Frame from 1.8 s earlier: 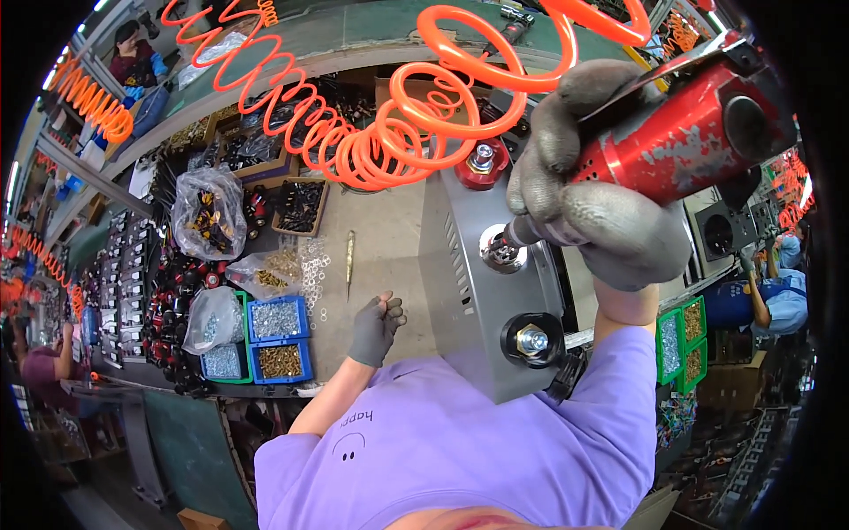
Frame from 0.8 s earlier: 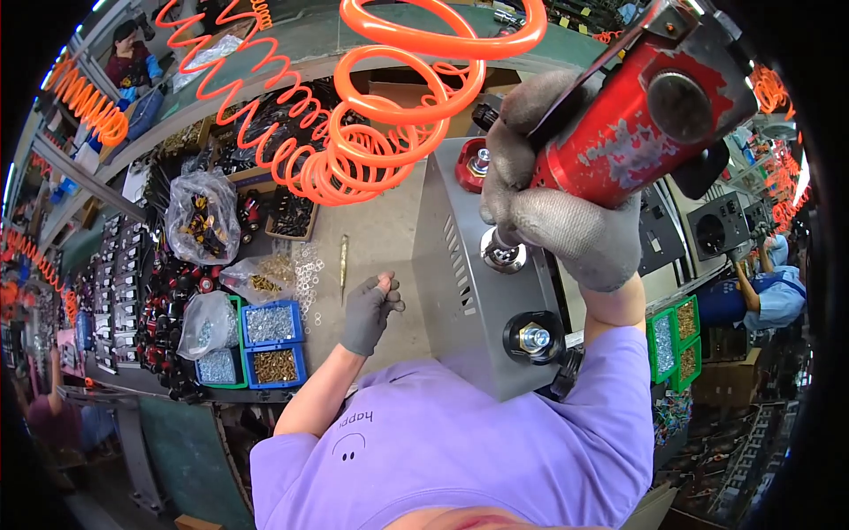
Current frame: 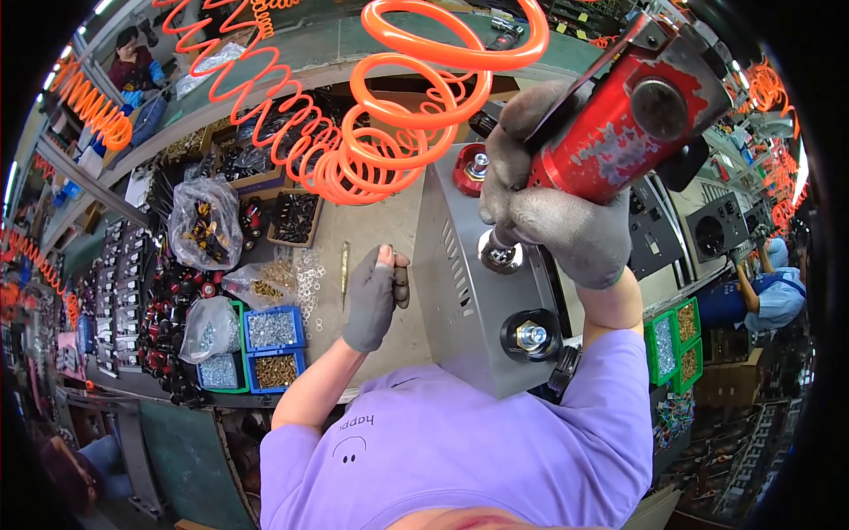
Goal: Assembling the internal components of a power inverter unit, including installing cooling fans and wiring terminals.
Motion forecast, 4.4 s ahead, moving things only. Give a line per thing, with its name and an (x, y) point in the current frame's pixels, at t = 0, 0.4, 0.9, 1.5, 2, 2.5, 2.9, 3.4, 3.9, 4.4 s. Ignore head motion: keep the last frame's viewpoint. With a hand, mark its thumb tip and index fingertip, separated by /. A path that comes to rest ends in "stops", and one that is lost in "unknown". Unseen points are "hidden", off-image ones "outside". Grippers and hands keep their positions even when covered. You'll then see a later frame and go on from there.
red pneumatic screwdriver: (608, 138) (615, 153) (624, 179) (622, 182) (725, 178) (737, 307) (730, 381) (708, 319) (699, 306) (684, 284)
grey metal inverter chassis: (488, 285) (488, 285) (488, 285) (488, 285) (488, 282) (508, 323) (515, 356) (496, 345) stops
small dark screw: hidden hidden (441, 258) (438, 253) (524, 215) (577, 321) (593, 379) (543, 343) hidden hidden
left hand: (384, 248)/(404, 265) (411, 245)/(431, 259) (428, 253)/(446, 263) (432, 256)/(440, 252) (445, 230)/(434, 161) (453, 334)/(412, 265) (379, 351)/(457, 275) (396, 317)/(478, 251) (397, 308)/(475, 270) (403, 319)/(486, 269)
right hand: (516, 212)/(516, 107) (551, 198)/(536, 92) (563, 224)/(566, 96) (566, 212)/(561, 103) (764, 217)/(728, 63) (766, 272)/(738, 183) (730, 417)/(731, 338) (647, 305)/(645, 267) (617, 322)/(651, 220) (579, 300)/(607, 220)

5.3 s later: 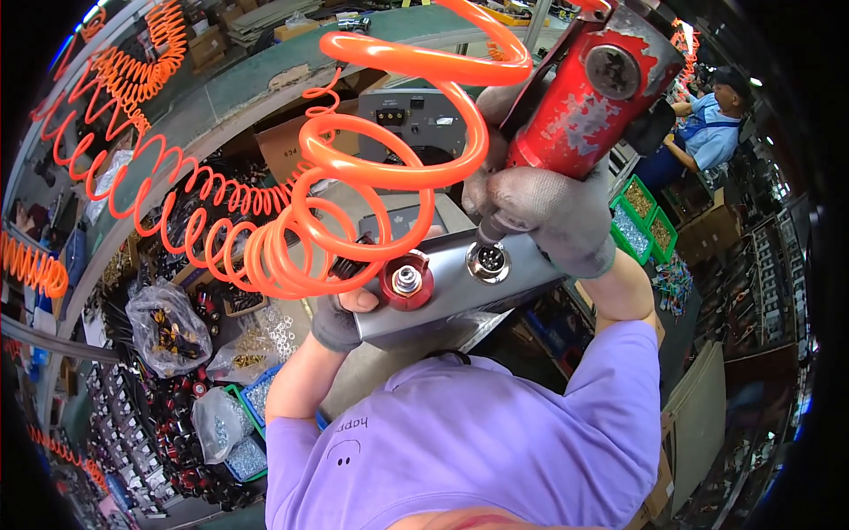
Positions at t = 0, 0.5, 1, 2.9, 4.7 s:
red pneumatic screwdriver: (573, 119) (571, 121) (571, 126) (658, 86) (621, 375)
grey metal inverter chassis: (459, 282) (458, 282) (458, 283) (534, 302) (435, 297)
left hand: (368, 302)/(426, 234) (368, 301)/(427, 234) (370, 304)/(425, 232) (448, 264)/(410, 222) (321, 250)/(318, 212)
right hand: (494, 187)/(480, 114) (493, 187)/(478, 112) (494, 196)/(479, 126) (666, 46)/(642, 42) (572, 397)/(591, 352)

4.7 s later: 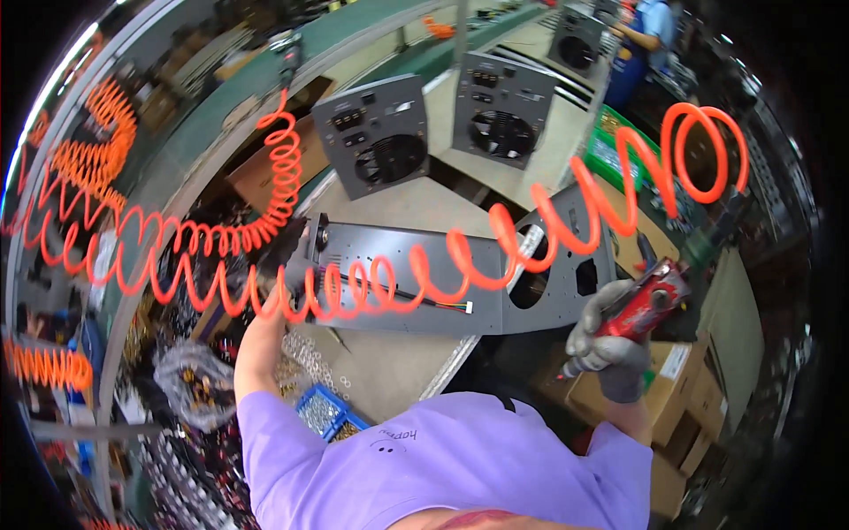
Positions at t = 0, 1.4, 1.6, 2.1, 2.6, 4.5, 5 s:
red pneumatic screwdriver: (642, 309) (607, 390) (597, 381) (542, 370) (531, 361) (566, 452) (589, 409)
grey metal inverter chassis: (444, 278) (479, 267) (464, 263) (433, 287) (429, 294) (426, 302) (426, 302)
left hand: (321, 263)/(309, 228) (546, 336)/(526, 304) (532, 304)/(523, 293) (446, 368)/(444, 353) (446, 376)/(446, 362) (238, 316)/(228, 309) (349, 301)/(354, 281)
right hand: (598, 343)/(605, 292) (603, 413)/(595, 381) (592, 389)/(587, 368) (531, 374)/(532, 352) (518, 366)/(522, 345) (563, 455)/(558, 440) (582, 433)/(572, 363)

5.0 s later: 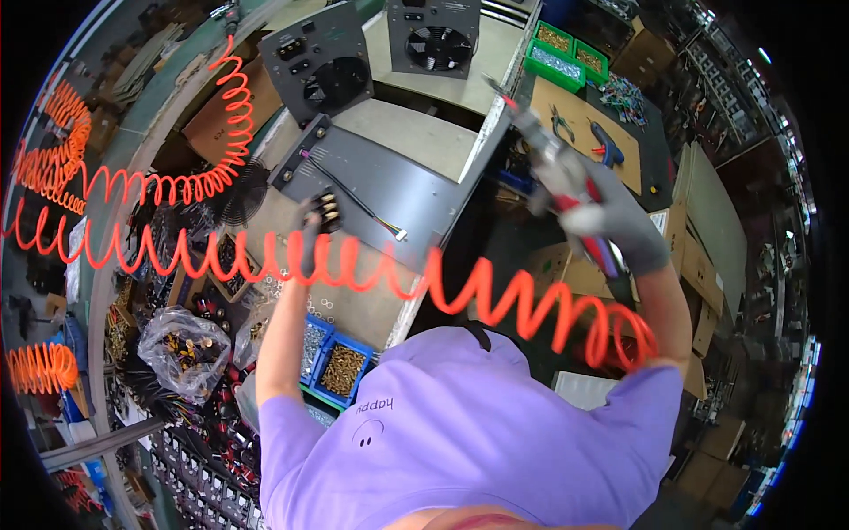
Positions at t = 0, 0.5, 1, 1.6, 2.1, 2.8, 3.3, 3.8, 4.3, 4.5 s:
red pneumatic screwdriver: (577, 205) (481, 171) (471, 164) (464, 191) (462, 185) (457, 187) (461, 180) (461, 188) stops
grey metal inverter chassis: (395, 205) (389, 191) (381, 197) (379, 204) (376, 210) (367, 202) stops
black terminal block: (325, 209) hidden hidden (376, 300) hidden hidden hidden hidden hidden hidden
left hand: (317, 211)/(319, 193) (434, 207)/(441, 188) (443, 238)/(443, 206) (384, 304)/(366, 290) (344, 386)/(341, 372) (349, 372)/(349, 369) (332, 315)/(348, 314) (348, 198)/(342, 182) (332, 166)/(351, 156) (328, 165)/(346, 160)
right hand: (579, 223)/(544, 171) (478, 199)/(452, 168) (476, 192)/(441, 170) (468, 210)/(431, 189) (471, 204)/(430, 181) (467, 205)/(431, 186) (475, 200)/(438, 185) (470, 206)/(436, 191) (470, 202)/(427, 183) (471, 208)/(431, 185)

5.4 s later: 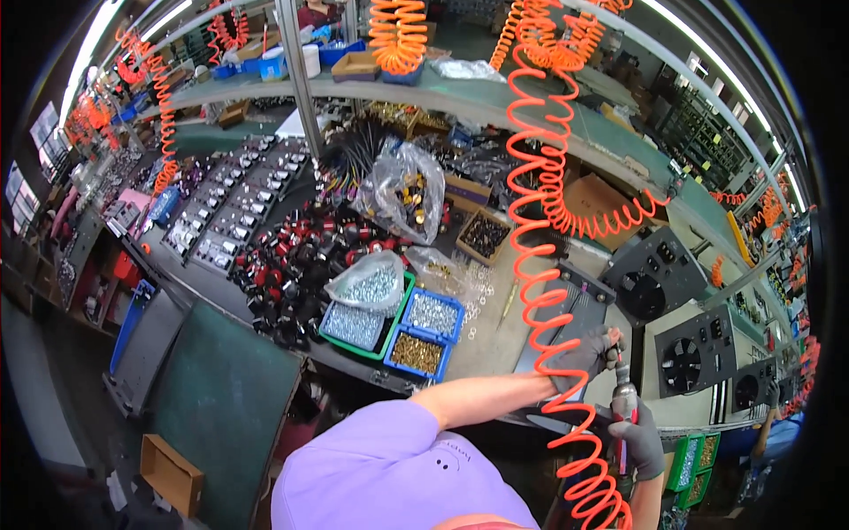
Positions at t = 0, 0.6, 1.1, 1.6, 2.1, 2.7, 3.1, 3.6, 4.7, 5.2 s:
grey metal inverter chassis: (568, 344) (560, 353) (561, 354) (561, 348) (561, 348) (560, 351) (558, 348) (571, 345) (591, 350) (585, 343)
black terminal block: hidden hidden hidden hidden hidden hidden hidden (578, 386) (578, 417) (581, 415)
left hand: (613, 329)/(620, 338) (459, 362)/(463, 365) (410, 294)/(410, 289) (421, 316)/(431, 314) (425, 318)/(428, 315) (423, 262)/(422, 261) (460, 237)/(456, 239) (586, 389)/(586, 389) (557, 410)/(565, 411) (553, 423)/(569, 412)

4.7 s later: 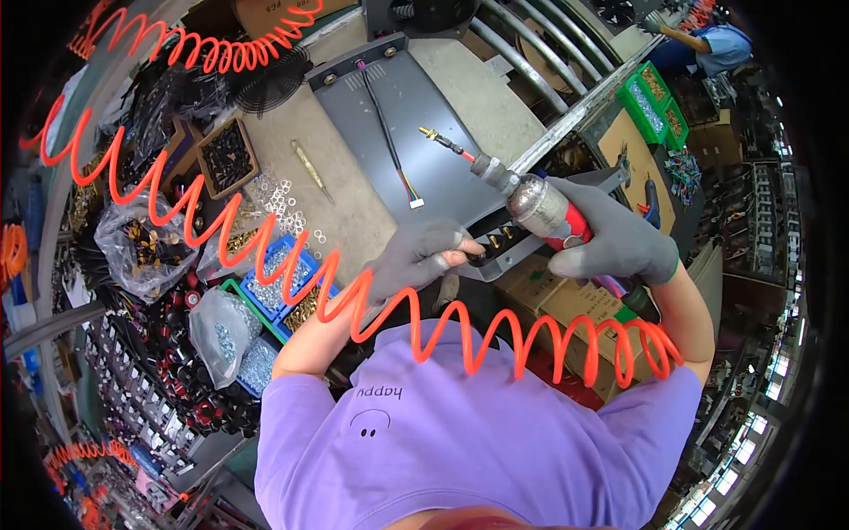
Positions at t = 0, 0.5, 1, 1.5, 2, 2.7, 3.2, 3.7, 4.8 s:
red pneumatic screwdriver: (564, 225) (561, 215) (561, 204) (572, 189) (572, 183) (607, 235) (565, 361) (539, 337) (539, 325)
grey metal inverter chassis: (424, 166) (403, 175) (383, 182) (370, 188) (374, 185) (384, 184) (457, 195) (472, 190) (411, 183)
black terminal block: (497, 242) (499, 236) (505, 230) (511, 222) (518, 224) (518, 225) (504, 215) (503, 215) hidden
brass screw: (428, 132) (428, 126) (437, 121) hidden hidden hidden (514, 271) (486, 253) hidden
left hand: (464, 265)/(476, 249) (476, 276)/(481, 245) (480, 250)/(473, 244) (488, 243)/(489, 226) (489, 246)/(491, 225) (491, 244)/(495, 220) (458, 235)/(460, 223) (457, 237)/(453, 231) (471, 233)/(470, 216)
right hand: (560, 262)/(532, 214) (563, 257)/(524, 193) (568, 229)/(536, 188) (569, 198)/(549, 171) (573, 197)/(551, 170) (623, 245)/(573, 192) (576, 384)/(538, 343) (537, 350)/(514, 319) (536, 335)/(514, 309)

